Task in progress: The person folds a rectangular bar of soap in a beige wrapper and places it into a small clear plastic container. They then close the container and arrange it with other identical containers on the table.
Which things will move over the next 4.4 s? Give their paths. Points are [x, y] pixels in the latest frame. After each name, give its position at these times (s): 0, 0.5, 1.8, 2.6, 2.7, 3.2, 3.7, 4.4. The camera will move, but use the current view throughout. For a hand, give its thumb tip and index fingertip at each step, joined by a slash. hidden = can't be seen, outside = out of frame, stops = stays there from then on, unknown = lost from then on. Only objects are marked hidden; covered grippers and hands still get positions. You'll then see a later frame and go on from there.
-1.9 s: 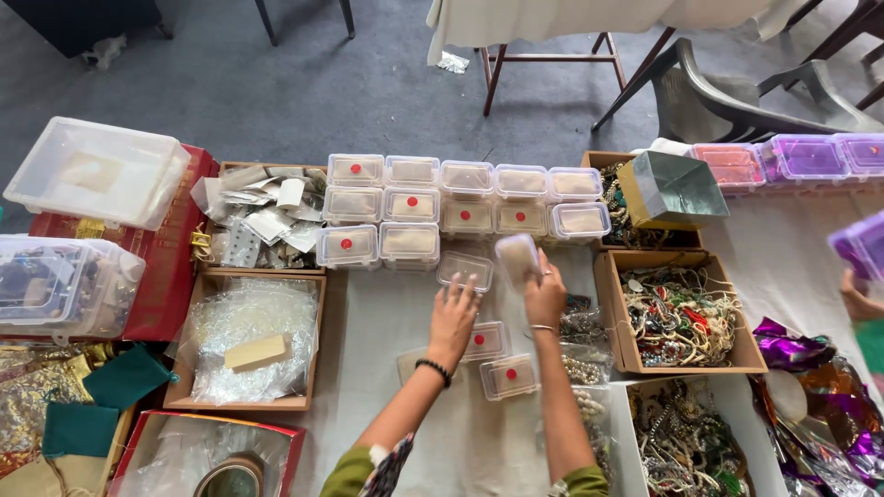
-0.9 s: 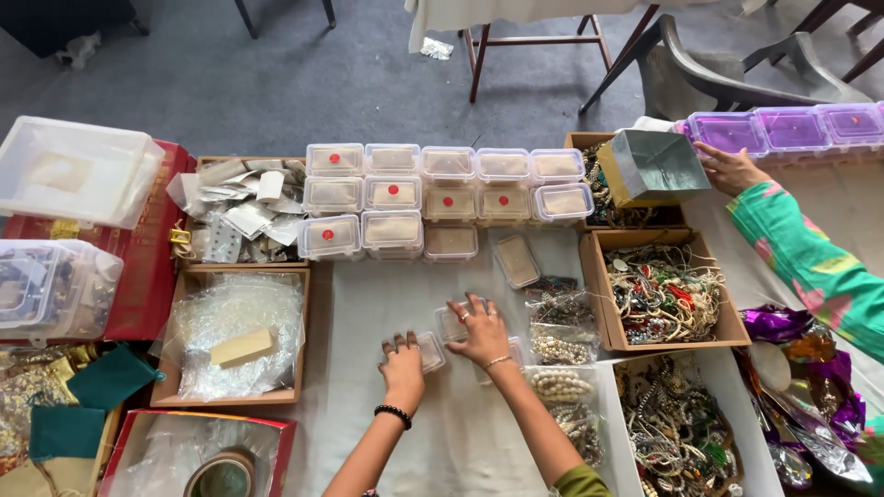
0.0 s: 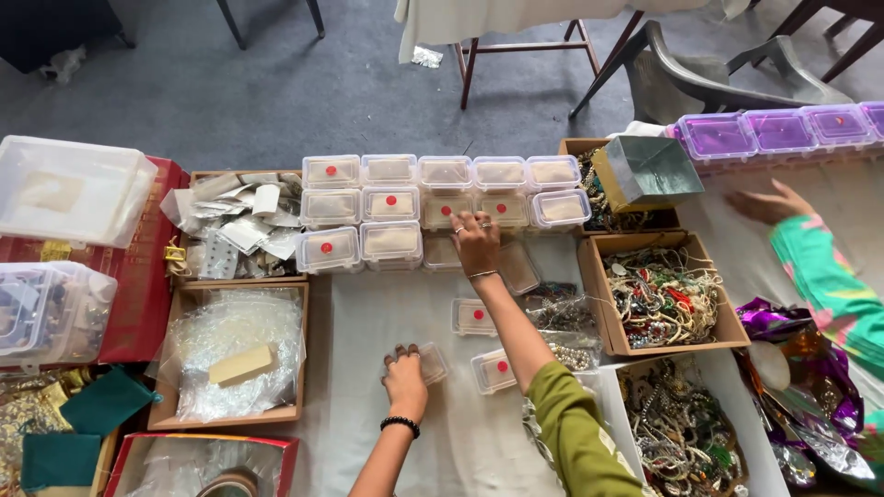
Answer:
clear soap container with red dot: [446, 210] [477, 310] [467, 309] [467, 309] [467, 309] [467, 309] [467, 309] [482, 313]
clear soap container with red dot: [503, 208] [503, 208] [503, 208] [503, 208] [503, 208] [503, 208] [503, 208] [490, 343]
clear soap container: [500, 173] [500, 173] [502, 175] [498, 177] [497, 181] [502, 214] [502, 215] [506, 207]
left hand: [411, 376]/[411, 348] [411, 382]/[410, 352] [420, 396]/[413, 349] [419, 395]/[412, 348] [420, 396]/[412, 349] [418, 399]/[411, 350] [419, 399]/[411, 350] [454, 192]/[455, 156]
right hand: [452, 237]/[452, 215] [479, 319]/[490, 310] [474, 208]/[462, 147] [454, 219]/[455, 195] [483, 189]/[471, 159] [507, 238]/[489, 199] [489, 234]/[482, 208] [491, 358]/[467, 313]

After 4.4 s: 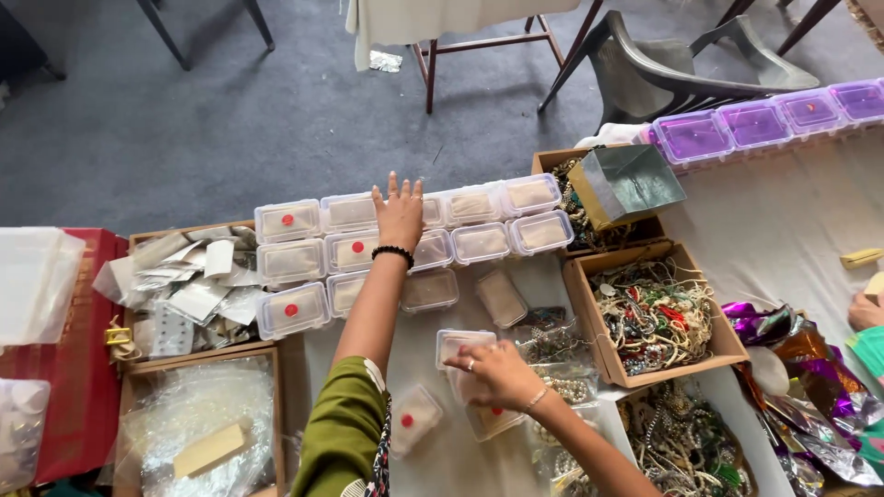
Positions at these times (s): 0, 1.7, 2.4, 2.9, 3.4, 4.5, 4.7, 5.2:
clear soap container with red dot: [466, 348] [467, 348] [467, 348] [467, 348] [460, 351] [540, 303] [494, 376] [477, 400]
clear soap container with red dot: [477, 385] [464, 418] stops
clear soap container: [540, 232] [536, 220] [537, 213] [518, 229] [535, 258] [535, 258] [535, 258] [510, 273]
left hand: [422, 221]/[418, 183] [385, 466]/[388, 438] unknown
right hand: [479, 401]/[449, 356] [534, 258]/[502, 181] [539, 275]/[522, 232] [518, 241]/[512, 211] [455, 356]/[444, 321] [531, 262]/[525, 277] [508, 307]/[520, 303] [490, 270]/[519, 246]

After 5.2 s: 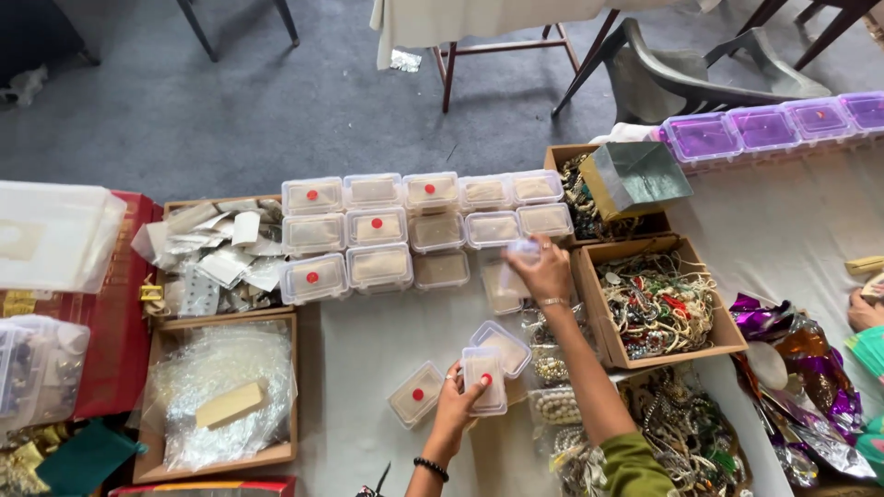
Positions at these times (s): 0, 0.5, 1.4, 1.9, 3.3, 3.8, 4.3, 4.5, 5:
clear soap container with red dot: [483, 380] [441, 382] [439, 192] [432, 190] [322, 304] [367, 296] [455, 179] [445, 193] [432, 191]
clear soap container: [521, 262] [477, 302] [488, 338] [486, 334] [432, 189] [429, 195] hidden hidden hidden
left hand: [485, 378]/[468, 359] [439, 374]/[439, 364] [433, 192]/[437, 158] [450, 238]/[453, 215] [332, 340]/[292, 289] [369, 331]/[336, 278] [448, 200]/[446, 161] [440, 206]/[440, 175] [437, 211]/[437, 175]
right hand: [502, 258]/[531, 237] [475, 274]/[494, 290] [513, 323]/[509, 333] [511, 322]/[509, 328] [449, 185]/[463, 182] [446, 209]/[441, 186] [523, 194]/[529, 178] [549, 219]/[557, 202] [491, 203]/[481, 169]

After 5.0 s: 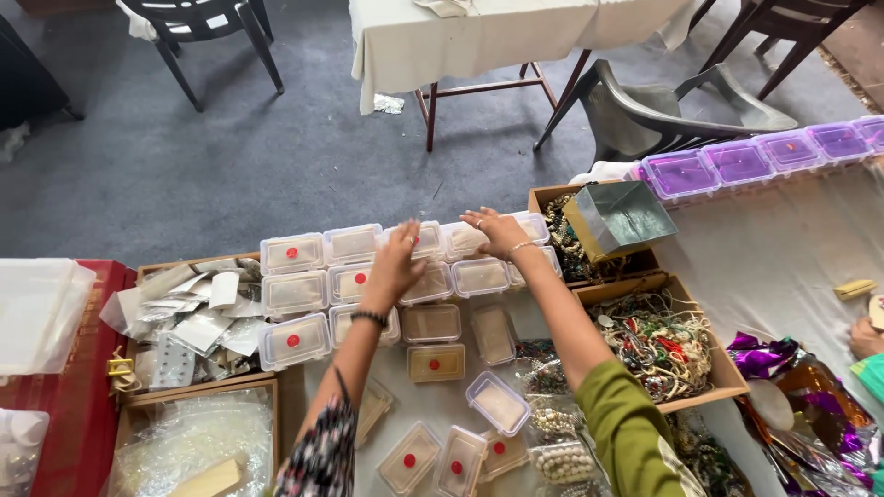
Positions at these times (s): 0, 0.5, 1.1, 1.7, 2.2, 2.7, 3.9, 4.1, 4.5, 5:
clear soap container with red dot: [493, 334] [493, 334] [493, 334] [493, 334] [482, 333] [462, 231] [466, 245] [469, 239] [469, 236] [425, 210]
clear soap container: [479, 276] [479, 276] [479, 276] [479, 276] [479, 276] [479, 276] [477, 291] [461, 404] stops
clear soap container: [468, 239] [470, 216] [473, 241] [499, 359] [507, 359] [507, 359] [507, 359] [507, 359] [520, 337] [498, 227]
left hand: [418, 262]/[415, 227] [427, 400]/[425, 376] [409, 403]/[401, 382] [425, 368]/[408, 356] [422, 367]/[409, 363] [424, 366]/[413, 362] [438, 270]/[434, 265] [458, 234]/[462, 226] [461, 240]/[463, 223] [438, 223]/[421, 221]
right hand: [474, 249]/[461, 215] [474, 243]/[471, 199] [491, 241]/[486, 221] [517, 361]/[489, 328] [475, 349]/[496, 313] [471, 253]/[453, 208] [496, 277]/[488, 265] [504, 339]/[496, 308] [513, 353]/[505, 323] [500, 235]/[495, 219]

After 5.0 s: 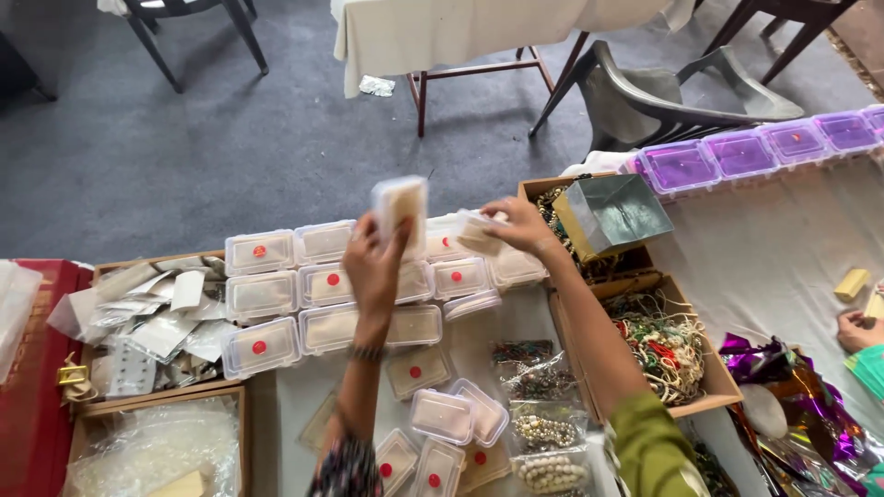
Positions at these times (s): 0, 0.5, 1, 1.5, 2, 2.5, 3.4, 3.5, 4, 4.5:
clear soap container with red dot: [401, 213] [392, 452] [333, 483] [335, 489] stops
clear soap container: [481, 232] [448, 240] [454, 237] stops
clear soap container: [471, 304] [471, 304] [473, 332] [472, 340] [471, 339] [471, 339] [471, 339] [471, 339] [471, 339] [472, 301]
left hand: [414, 227]/[397, 224] [391, 461]/[377, 451] [329, 490]/[322, 484] [329, 493]/[323, 493] stops
right hand: [487, 235]/[482, 218] [442, 231]/[434, 225] [465, 358]/[456, 326] [478, 369]/[457, 326] [443, 308]/[454, 248] [455, 303]/[448, 268] [462, 319]/[448, 291] [459, 311]/[445, 280] [460, 308]/[450, 282] [477, 318]/[483, 274]

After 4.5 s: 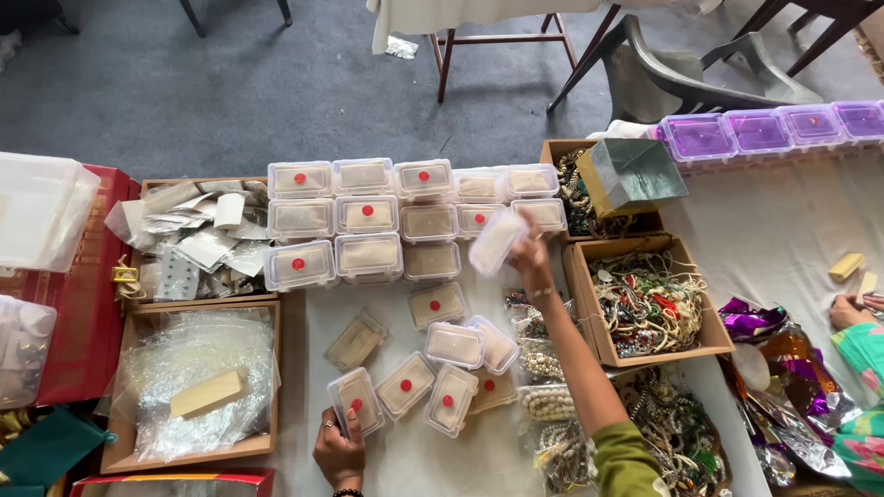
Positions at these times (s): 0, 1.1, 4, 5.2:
clear soap container with red dot: [355, 402] [359, 399] [484, 164] [484, 164]
clear soap container: [454, 344] [454, 344] [454, 344] [466, 319]
clear soap container: [497, 240] [486, 176] hidden hidden
left hand: [352, 407]/[344, 409] [357, 409]/[351, 406] [320, 493]/[284, 418] [372, 364]/[355, 340]
right hand: [502, 255]/[509, 216] [480, 155]/[470, 144] [501, 233]/[499, 221] [478, 317]/[483, 294]

